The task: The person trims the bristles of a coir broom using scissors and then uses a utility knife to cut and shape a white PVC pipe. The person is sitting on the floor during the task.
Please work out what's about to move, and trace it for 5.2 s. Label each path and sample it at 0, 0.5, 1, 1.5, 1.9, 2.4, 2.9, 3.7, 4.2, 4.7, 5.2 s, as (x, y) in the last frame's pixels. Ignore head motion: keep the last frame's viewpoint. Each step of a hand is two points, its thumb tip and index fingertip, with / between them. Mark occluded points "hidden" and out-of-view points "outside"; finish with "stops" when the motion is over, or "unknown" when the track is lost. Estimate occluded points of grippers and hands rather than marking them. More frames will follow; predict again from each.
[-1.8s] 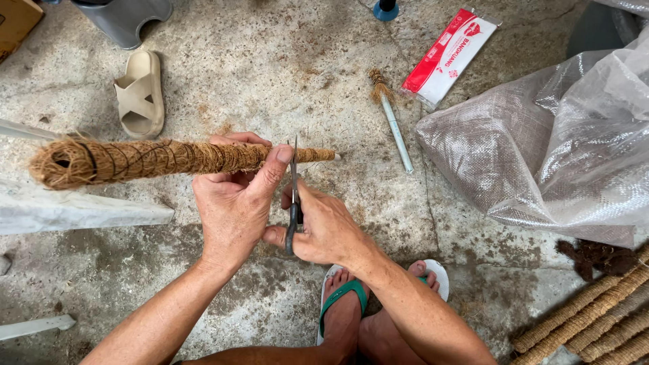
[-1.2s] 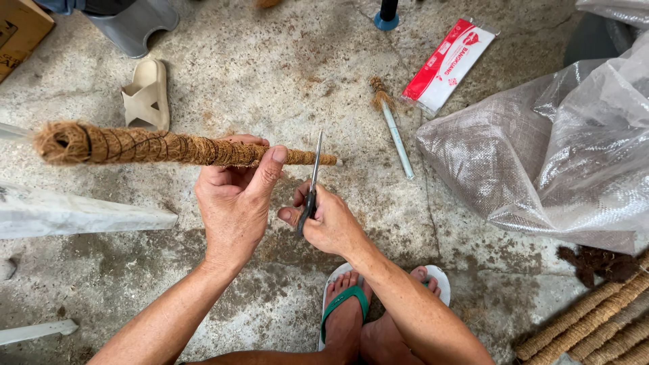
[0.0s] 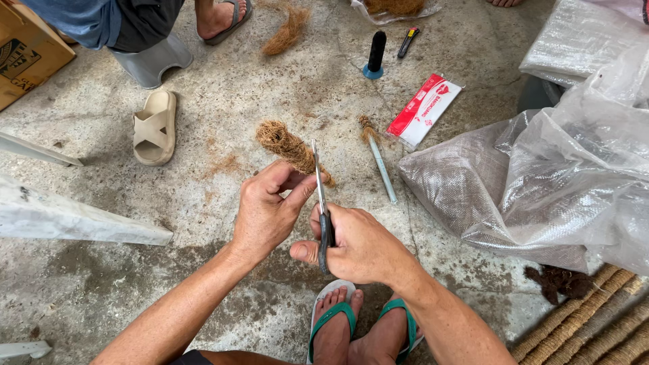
coir-wrapped pole: (294, 152) (303, 150) (292, 139) (309, 142) (300, 137) (214, 136) (231, 133) (365, 171) (349, 152) (259, 76) (243, 92)
black-handled scissors: (322, 208) (332, 199) (327, 214) (330, 194) (344, 181) (363, 218) (366, 223) (346, 172) (342, 193) (358, 218) (374, 241)
left hand: (315, 183)/(306, 187) (322, 183)/(315, 182) (322, 165)/(292, 180) (328, 171)/(304, 171) (328, 167)/(301, 176) (269, 142)/(256, 131) (277, 135)/(274, 128) (343, 187)/(340, 193) (343, 184)/(329, 170) (279, 105)/(274, 76) (277, 105)/(259, 93)
right hand: (294, 256)/(324, 238) (296, 238)/(330, 231) (283, 270)/(316, 235) (285, 240)/(311, 230) (296, 215)/(319, 213) (357, 238)/(377, 217) (357, 244)/(376, 240) (331, 219)/(345, 214) (337, 214)/(345, 199) (361, 238)/(364, 234) (353, 188)/(367, 166)

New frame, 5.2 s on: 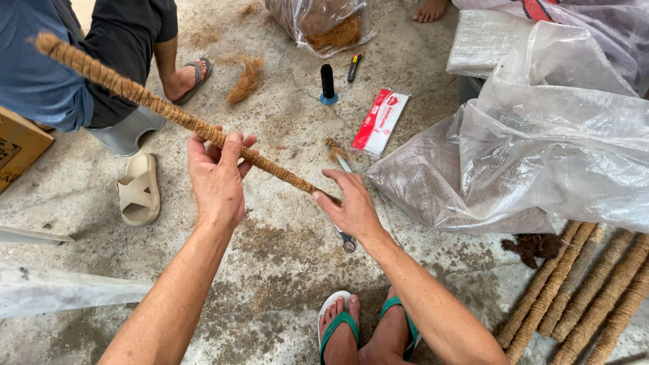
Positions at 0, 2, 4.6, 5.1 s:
left hand: (233, 135)/(217, 129) (380, 282)/(384, 262) (310, 283)/(308, 260) (304, 291)/(302, 271)

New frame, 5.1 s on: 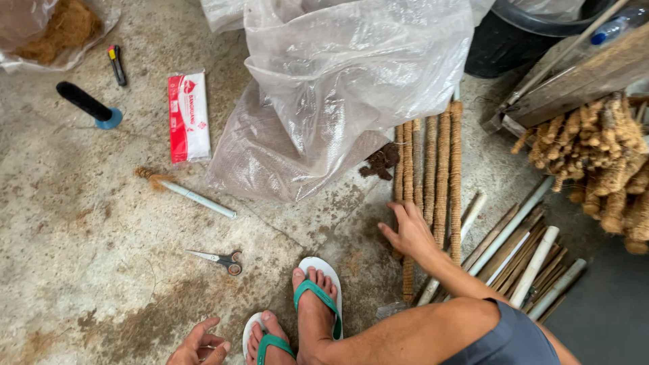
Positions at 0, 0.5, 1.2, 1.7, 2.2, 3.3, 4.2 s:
dark brown fiber clump: (381, 161) (381, 161) (357, 195) (244, 251) (197, 257) (187, 268) (190, 278)
left hand: (226, 343)/(213, 322) (231, 342)/(221, 321) (224, 338)/(217, 320) (253, 273)/(224, 235) (180, 273)/(178, 258) (191, 282)/(183, 262) (190, 292)/(195, 282)
right hand: (381, 227)/(392, 206) (388, 160)/(404, 133) (361, 196)/(368, 189) (271, 256)/(263, 233) (224, 241)/(214, 228) (211, 267)/(206, 244) (224, 268)/(217, 253)

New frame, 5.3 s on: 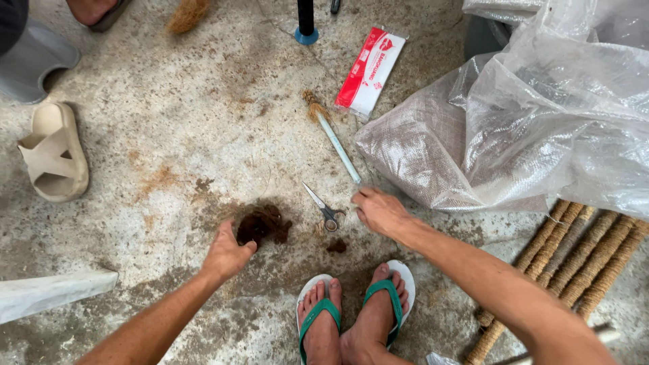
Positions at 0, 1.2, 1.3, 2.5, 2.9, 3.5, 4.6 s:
short white PVC pipe: (337, 145) (295, 188) (306, 204) (301, 226) (252, 189) (278, 205) (268, 119)
small twine-bound coir tuft: (314, 105) (315, 150) (335, 167) (425, 152) (338, 190) (230, 98) (230, 98)
left hand: (253, 244)/(229, 213) (287, 224)/(286, 222) (294, 232)/(292, 234) (277, 254)/(273, 254) (253, 220)/(257, 223) (265, 229)/(270, 224) (283, 135)/(290, 133)
right hand: (360, 211)/(357, 205) (328, 167)/(329, 154) (335, 161)/(335, 153) (434, 132)/(429, 134) (330, 180)/(327, 176) (300, 193)/(292, 163) (281, 163)/(275, 155)

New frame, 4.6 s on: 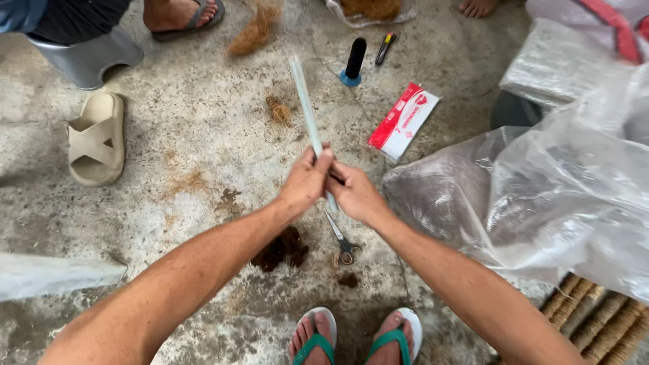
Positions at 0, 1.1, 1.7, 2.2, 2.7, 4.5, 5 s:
short white PVC pipe: (313, 134) (282, 116) (282, 140) (318, 87) (341, 74) (305, 77) (291, 75)
left hand: (329, 151)/(333, 150) (278, 144)/(287, 148) (277, 160)/(284, 169) (310, 118)/(318, 124) (319, 107)/(318, 111) unknown
right hand: (321, 176)/(315, 168) (372, 83)/(370, 77) (366, 71)/(363, 51) (356, 71)/(357, 62) (339, 96)/(333, 82) (313, 87)/(317, 94) (308, 87)/(308, 91)

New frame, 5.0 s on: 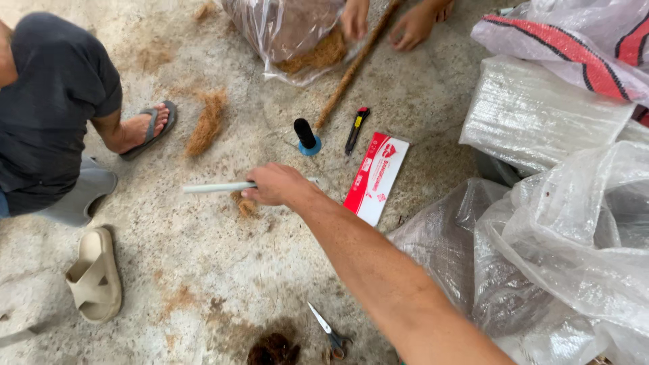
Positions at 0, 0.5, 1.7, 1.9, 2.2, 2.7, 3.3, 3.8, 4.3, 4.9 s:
short white PVC pipe: (228, 187) (257, 281) (231, 229) (237, 235) (234, 240) (243, 242) (213, 231) (210, 233) (227, 227) (234, 221)
black and yellow utility knife: (356, 130) (356, 130) (274, 237) (244, 261) (224, 288) (231, 284) (204, 293) (195, 295) (202, 287) (211, 278)
left hand: (203, 337)/(184, 338) (255, 293)/(238, 278) (238, 252)/(247, 237) (240, 259)/(250, 248) (233, 271)/(247, 269) (236, 283)/(242, 285) (239, 267)/(231, 290) (236, 267)/(224, 294) (234, 269)/(241, 267) (233, 268)/(250, 269)
right hand: (248, 196)/(253, 193) (262, 280)/(256, 272) (294, 229)/(292, 215) (281, 254)/(273, 246) (270, 268)/(264, 259) (276, 276)/(271, 267) (262, 279)/(249, 259) (256, 277)/(244, 256) (263, 272)/(248, 249) (261, 264)/(266, 250)

